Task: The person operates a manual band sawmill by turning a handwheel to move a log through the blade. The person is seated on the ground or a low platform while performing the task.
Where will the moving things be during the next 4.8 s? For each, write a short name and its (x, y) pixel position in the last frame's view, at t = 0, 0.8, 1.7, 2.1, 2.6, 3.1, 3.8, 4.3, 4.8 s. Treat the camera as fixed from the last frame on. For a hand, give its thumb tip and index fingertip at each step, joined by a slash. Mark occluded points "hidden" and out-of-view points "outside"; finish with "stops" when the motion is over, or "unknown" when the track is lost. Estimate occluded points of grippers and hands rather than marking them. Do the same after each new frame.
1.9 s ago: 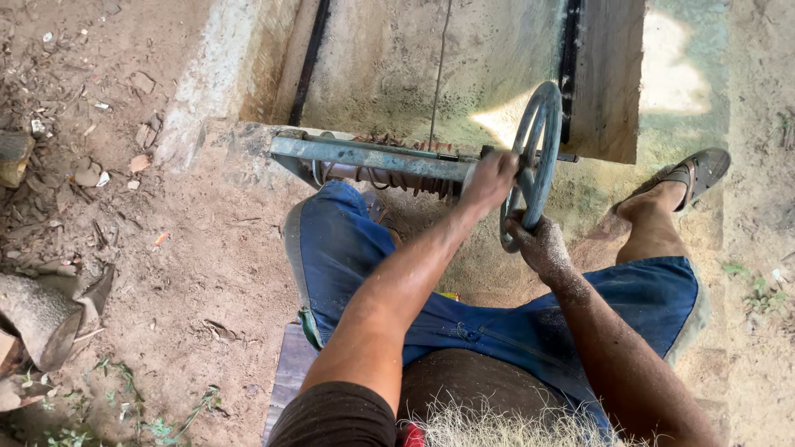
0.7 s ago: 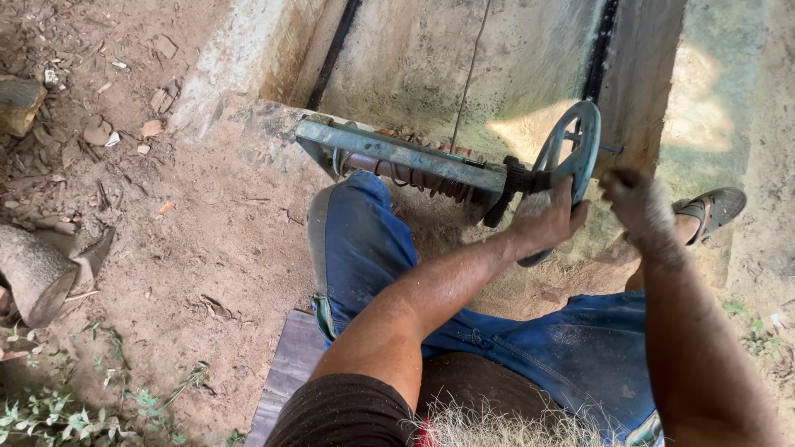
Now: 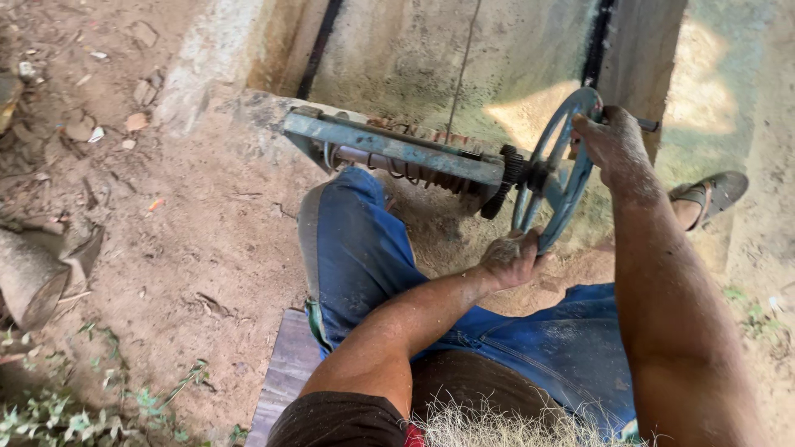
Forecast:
left hand: (539, 255)/(537, 237) (513, 258)/(513, 241) (593, 132)/(571, 141) (575, 158)/(579, 149) (556, 221)/(571, 202) (561, 229)/(568, 208) (537, 225)/(537, 209) (552, 148)/(550, 156) (588, 134)/(571, 142)
right hand: (576, 118)/(583, 118) (560, 168)/(573, 169) (525, 226)/(536, 223) (517, 254)/(526, 247) (604, 203)/(602, 205) (582, 127)/(589, 135) (561, 177)/(576, 163) (527, 218)/(555, 198) (521, 238)/(548, 207)

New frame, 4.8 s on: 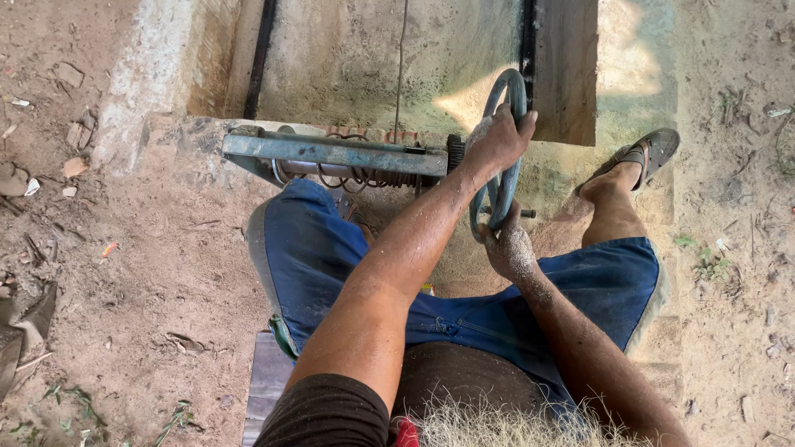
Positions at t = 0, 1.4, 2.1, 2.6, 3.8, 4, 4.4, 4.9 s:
blue metal handwheel: (498, 156) (499, 157) (500, 158) (500, 159) (499, 154) (503, 155) (484, 177) (480, 184)
left hand: (532, 118)/(519, 127) (498, 224)/(511, 208) (472, 224)/(482, 224) (461, 233)/(484, 230) (521, 100)/(500, 101) (533, 97)/(506, 87) (512, 167)/(498, 152) (497, 181)/(483, 158)
right hand: (483, 227)/(504, 193) (502, 116)/(510, 113) (509, 103)/(511, 105) (504, 113)/(508, 122) (483, 207)/(491, 205) (482, 215)/(491, 215) (475, 223)/(485, 210) (517, 212)/(505, 202)

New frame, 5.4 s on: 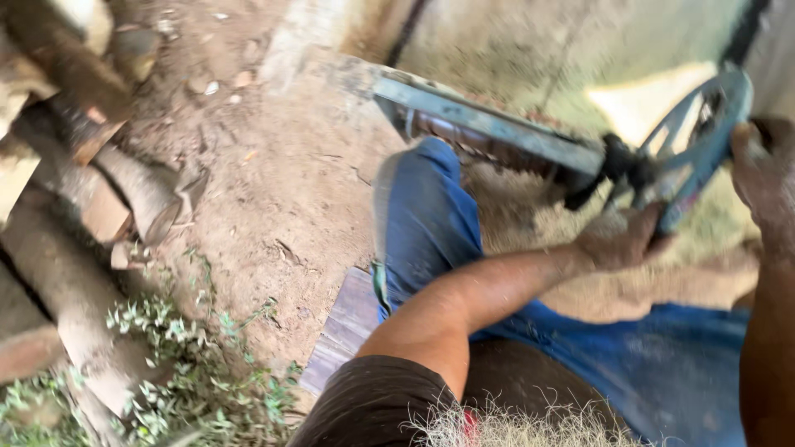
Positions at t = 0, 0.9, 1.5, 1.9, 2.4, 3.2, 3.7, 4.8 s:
blue metal handwheel: (681, 164) (684, 161) (672, 163) (669, 163) (669, 164) (670, 172) (667, 168) (700, 154)
left hand: (647, 221)/(671, 218) (613, 251)/(635, 235) (738, 121)/(707, 107) (711, 158)/(699, 127) (676, 225)/(666, 183) (605, 265)/(602, 246) (615, 205)/(621, 197) (726, 122)/(774, 105)
right hand: (741, 132)/(748, 124) (691, 172)/(736, 157) (629, 223)/(657, 213) (602, 252)/(610, 242) (706, 174)/(686, 171) (705, 136)/(690, 156) (663, 185)/(677, 186) (619, 238)/(630, 242)

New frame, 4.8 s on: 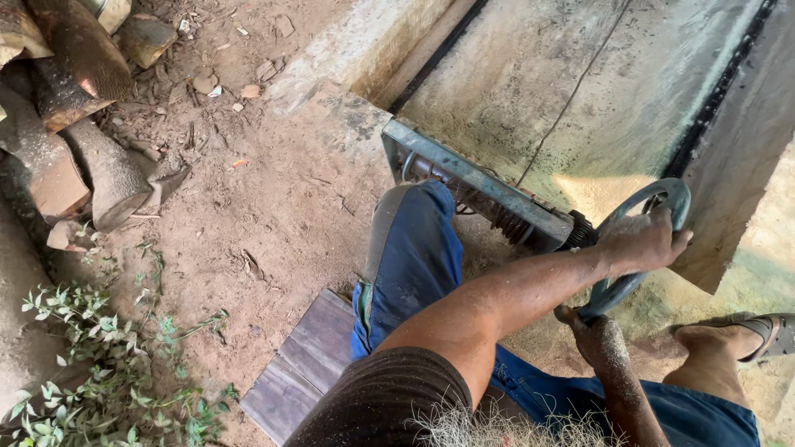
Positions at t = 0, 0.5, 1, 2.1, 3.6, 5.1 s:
blue metal handwheel: (631, 251) (622, 252) (632, 258) (619, 257) (614, 259) (599, 258)
left hand: (651, 229)/(685, 223) (628, 279)/(661, 268) (603, 310)/(615, 300) (554, 322)/(563, 309) (609, 281)/(647, 278) (545, 319)/(544, 304)
right hand: (563, 312)/(571, 318) (664, 285)/(664, 279) (667, 217)/(684, 223) (637, 240)/(643, 231) (556, 344)/(560, 335) (613, 255)/(622, 263)

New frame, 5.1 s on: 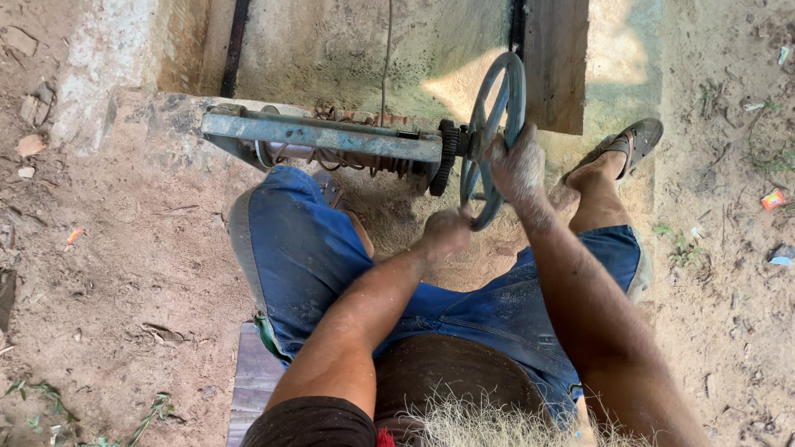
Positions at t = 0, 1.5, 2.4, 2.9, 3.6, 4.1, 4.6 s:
left hand: (470, 220)/(465, 206) (504, 144)/(504, 120) (518, 208)/(508, 172) (501, 226)/(494, 192) (475, 235)/(490, 205) (466, 136)/(471, 132) (522, 84)/(493, 76)
right hand: (501, 133)/(513, 136) (503, 216)/(506, 211) (513, 86)/(522, 90) (507, 88)/(513, 88) (502, 117)/(520, 99) (491, 144)/(515, 123) (476, 182)/(492, 165)

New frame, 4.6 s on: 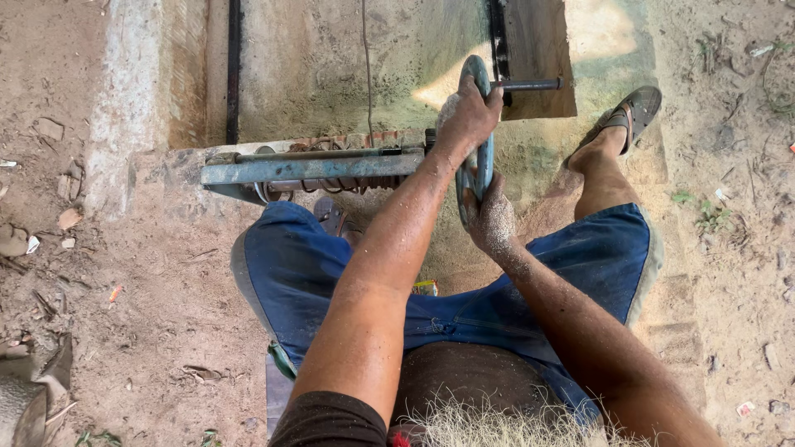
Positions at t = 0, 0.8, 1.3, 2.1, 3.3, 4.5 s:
left hand: (499, 87)/(472, 83) (499, 162)/(473, 127) (491, 219)/(471, 189) (464, 235)/(463, 226) (492, 89)/(473, 96) (471, 219)/(492, 198)
right hand: (468, 191)/(482, 170) (511, 110)/(507, 102) (470, 108)/(487, 92) (473, 119)/(485, 109) (455, 222)/(468, 227) (469, 85)/(492, 84)

